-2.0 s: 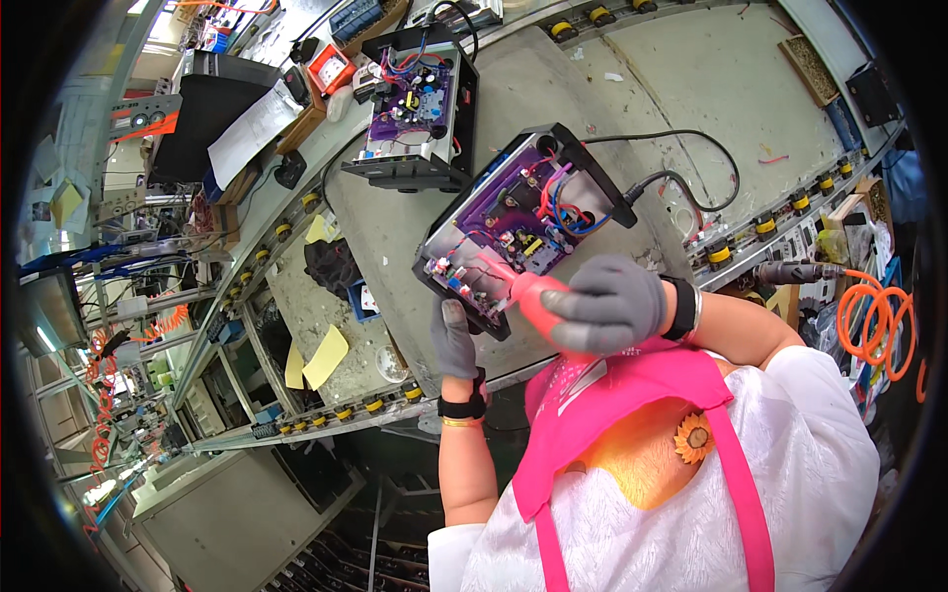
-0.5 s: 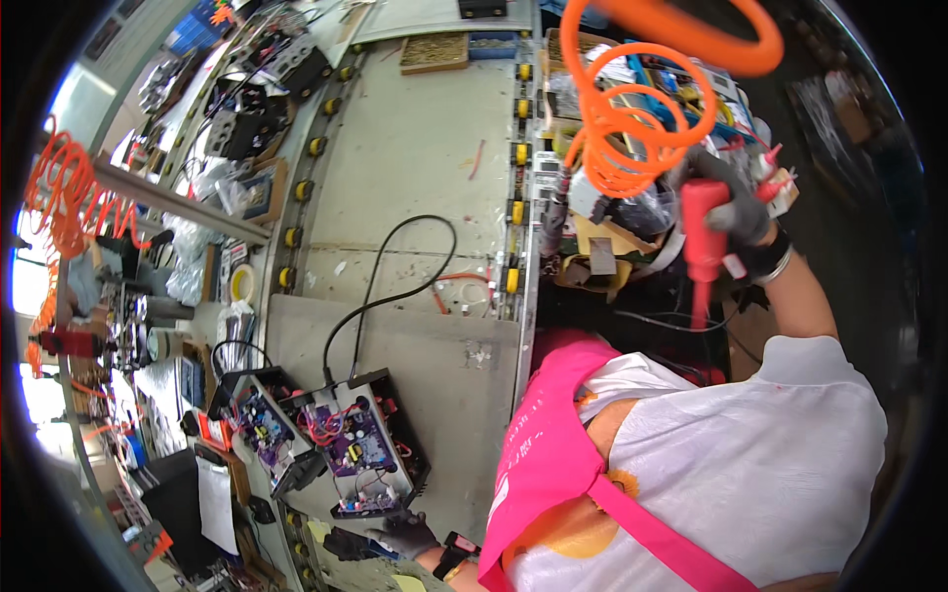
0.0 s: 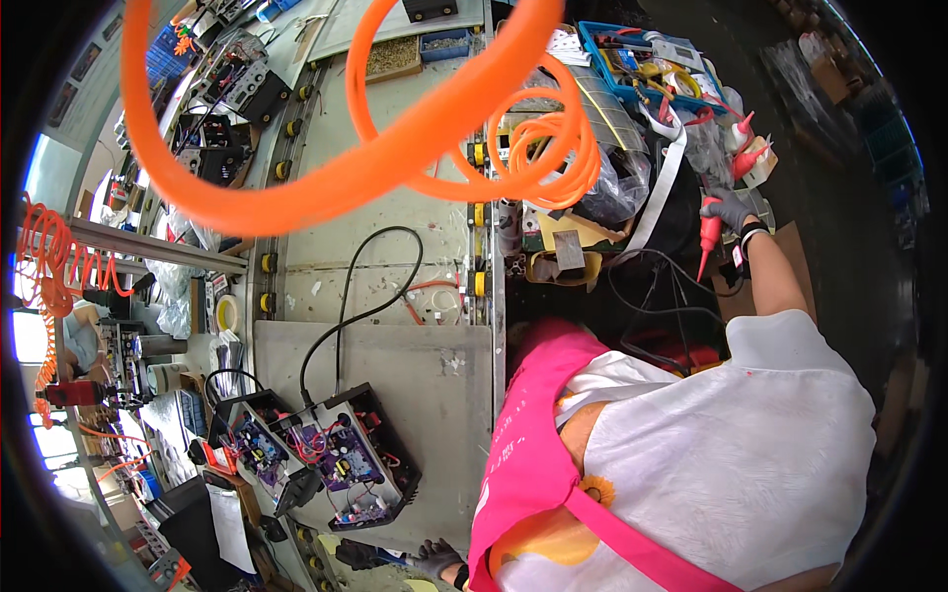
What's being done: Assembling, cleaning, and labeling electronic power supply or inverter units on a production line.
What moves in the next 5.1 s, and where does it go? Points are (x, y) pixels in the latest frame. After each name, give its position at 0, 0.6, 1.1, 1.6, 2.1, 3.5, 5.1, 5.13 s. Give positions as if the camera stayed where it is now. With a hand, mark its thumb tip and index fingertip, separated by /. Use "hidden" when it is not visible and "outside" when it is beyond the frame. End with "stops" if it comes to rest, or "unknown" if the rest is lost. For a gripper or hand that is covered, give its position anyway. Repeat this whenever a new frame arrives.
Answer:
left hand: (409, 559)/(418, 544) (412, 548)/(420, 540) (408, 536)/(405, 543) (402, 533)/(399, 540) (405, 534)/(406, 539) (398, 525)/(393, 516) (408, 524)/(405, 518) (410, 529)/(407, 524)
right hand: (704, 212)/(705, 198) (683, 183)/(678, 173) (441, 447)/(419, 456) (414, 453)/(397, 463) (413, 442)/(401, 454) (396, 504)/(388, 501) (345, 493)/(328, 500) (325, 486)/(305, 488)

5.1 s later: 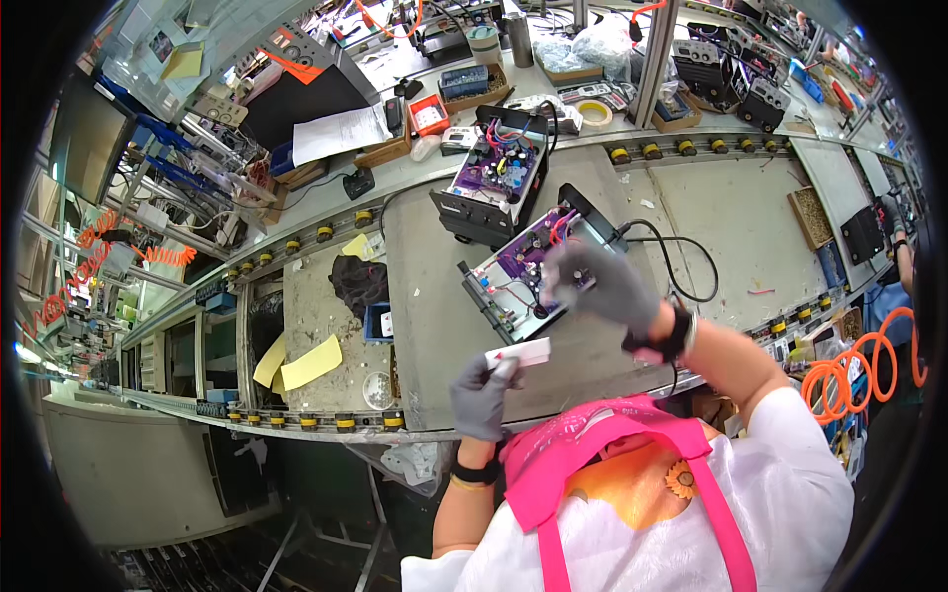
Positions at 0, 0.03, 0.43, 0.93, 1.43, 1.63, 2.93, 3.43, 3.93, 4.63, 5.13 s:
small white sticker sheet with red marks: (518, 354) (509, 359) (490, 382) (523, 393) (517, 373) (527, 380) (550, 377) (544, 392) (561, 385) (561, 398) (567, 403)
left hand: (511, 364)/(512, 358) (499, 366)/(500, 360) (484, 387)/(485, 385) (518, 403)/(524, 399) (520, 389)/(526, 384) (520, 395)/(526, 391) (542, 391)/(532, 383) (525, 401)/(528, 396) (546, 398)/(541, 391) (557, 404)/(551, 400) (564, 407)/(558, 405)
right hand: (555, 294)/(548, 277) (550, 268)/(546, 247) (550, 229)/(539, 212) (496, 146)/(489, 143) (487, 147)/(482, 141) (488, 120)/(483, 107) (579, 340)/(582, 339) (573, 297)/(578, 294) (561, 382)/(548, 366) (566, 393)/(559, 382) (571, 400)/(568, 387)

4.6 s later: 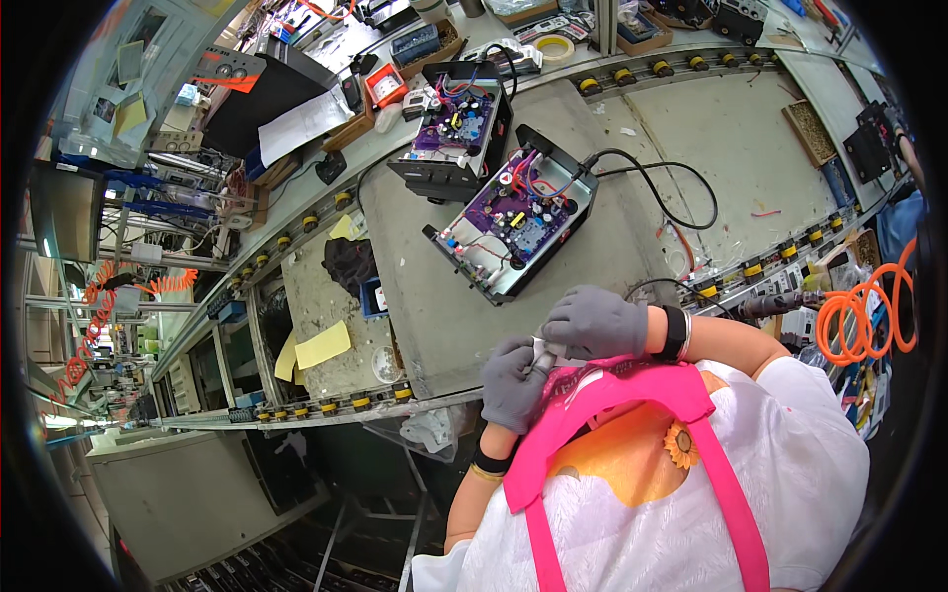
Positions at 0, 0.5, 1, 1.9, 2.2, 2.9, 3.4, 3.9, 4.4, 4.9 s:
open black power supply unit with purple circuit board: (514, 215) (514, 215) (514, 215) (514, 215) (514, 215) (514, 215) (514, 215) (499, 230) (446, 241) (456, 237)
open black power supply unit with purple circuit board: (458, 130) (458, 130) (458, 130) (458, 130) (458, 130) (458, 130) (457, 127) (499, 131) (530, 172) (530, 172)
small white sticker sheet with red marks: (544, 354) (551, 357) (564, 354) (482, 299) (371, 322) (366, 323) (373, 296) stops
left hand: (548, 357)/(542, 353) (556, 359)/(550, 358) (554, 365)/(559, 354) (466, 326)/(472, 318) (361, 334)/(357, 325) (375, 329)/(367, 324) (479, 326)/(448, 306) (471, 299)/(455, 291) (398, 269)/(380, 257) (418, 293)/(400, 285)
right hand: (554, 346)/(546, 334) (561, 352)/(558, 338) (562, 304)/(557, 291) (564, 166)/(559, 170) (528, 132)/(530, 134) (520, 104)/(520, 102) (485, 66)/(485, 60) (564, 111)/(579, 115) (679, 331)/(672, 294) (854, 417)/(850, 417)

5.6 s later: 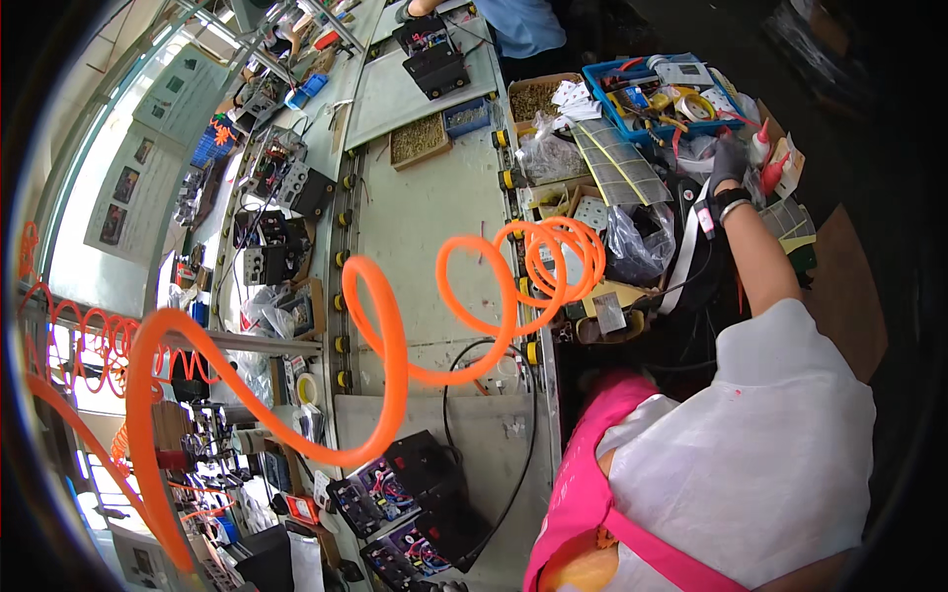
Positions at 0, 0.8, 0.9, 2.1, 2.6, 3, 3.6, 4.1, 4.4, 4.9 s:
long barcode label strip with pink binder clip: (690, 237) (521, 559) (521, 559) (524, 552) (523, 533) (527, 546) (529, 536) (533, 511) (534, 506) (556, 510)
left hand: (448, 586)/(432, 587) outside/(450, 581) outside/(446, 589) (494, 591)/outside (535, 555)/(482, 570) (528, 561)/(498, 566) (519, 543)/(497, 555) (519, 546)/(498, 556) (531, 559)/(513, 564) (501, 580)/(486, 586)
right hand: (710, 139)/(709, 137) (517, 590)/outside (520, 579)/(468, 582) (514, 565)/(513, 563) (490, 552)/(493, 548) (513, 566)/(484, 570) (510, 552)/(501, 556) (481, 528)/(482, 529) (453, 526)/(456, 524) (454, 531)/(454, 529)

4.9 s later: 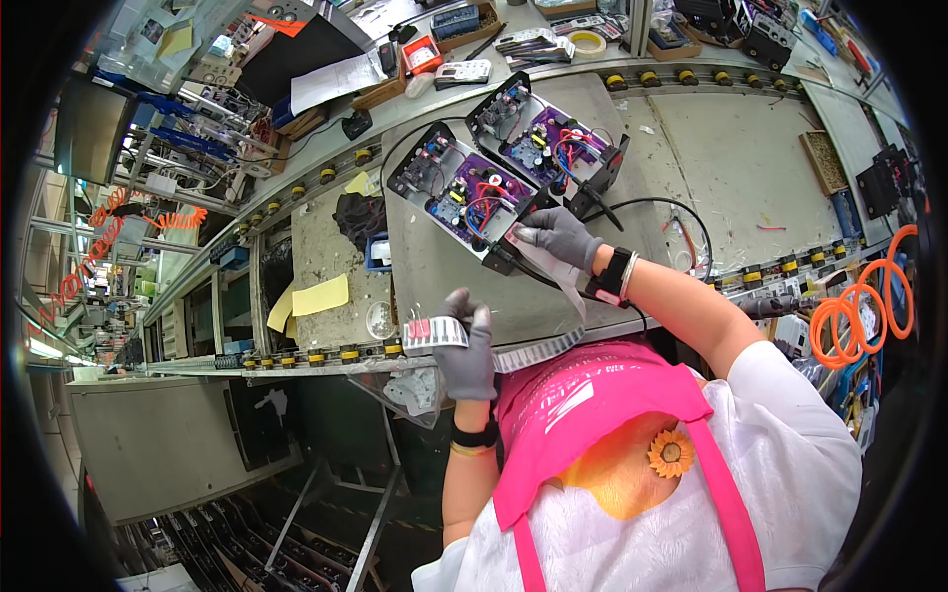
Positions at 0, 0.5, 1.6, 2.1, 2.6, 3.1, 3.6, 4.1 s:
long barcode label strip with pink binder clip: (548, 343) (542, 316) (539, 302) (594, 322) (626, 295) (628, 282) (622, 263) (627, 265)
left hand: (484, 310)/(464, 292) (499, 251)/(487, 235) (505, 240)/(493, 242) (572, 269)/(540, 231) (621, 248)/(591, 211) (626, 242)/(597, 204) (620, 239)/(612, 223) (624, 229)/(616, 217)
right hand: (516, 233)/(512, 231) (515, 233)/(511, 229) (511, 236)/(510, 235) (599, 222)/(587, 223) (628, 230)/(616, 226) (628, 235)/(614, 221) (632, 233)/(619, 231) (630, 219)/(623, 223)

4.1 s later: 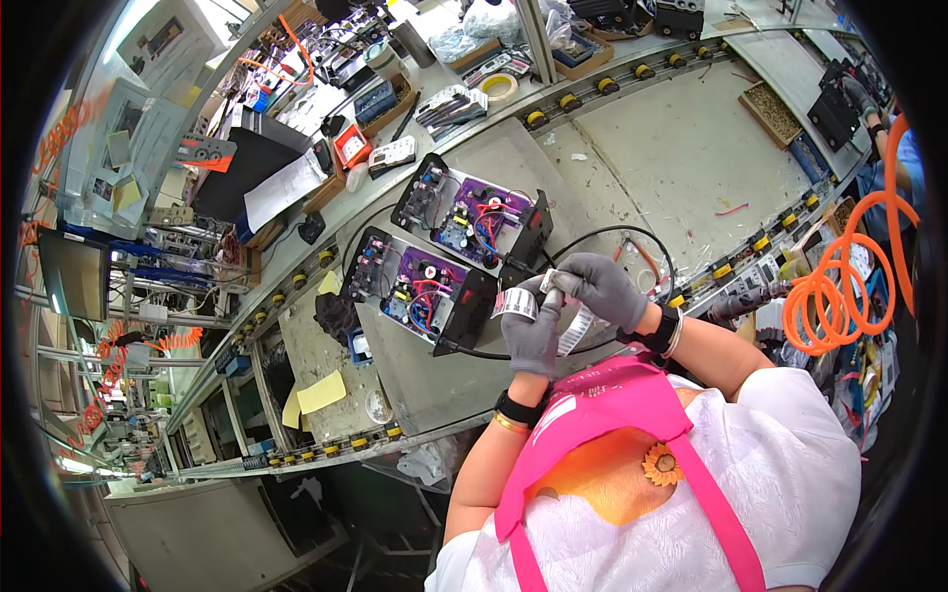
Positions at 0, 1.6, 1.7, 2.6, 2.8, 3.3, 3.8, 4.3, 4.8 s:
long barcode label strip with pink binder clip: (569, 323) (529, 300) (530, 300) (528, 295) (542, 315) (573, 361) (584, 381) (598, 336) (598, 354)
left hand: (556, 289)/(548, 278) (501, 260)/(491, 241) (502, 260)/(491, 241) (497, 256)/(484, 237) (481, 292)/(473, 272) (488, 348)/(491, 323) (465, 352)/(464, 320) (593, 368)/(555, 296) (591, 369)/(582, 314)
right hand: (559, 279)/(557, 281) (526, 246)/(522, 248) (526, 246)/(522, 248) (542, 250)/(538, 248) (527, 260)/(515, 256) (647, 318)/(620, 328) (680, 366)/(667, 331) (626, 355)/(608, 303) (626, 353)/(618, 293)

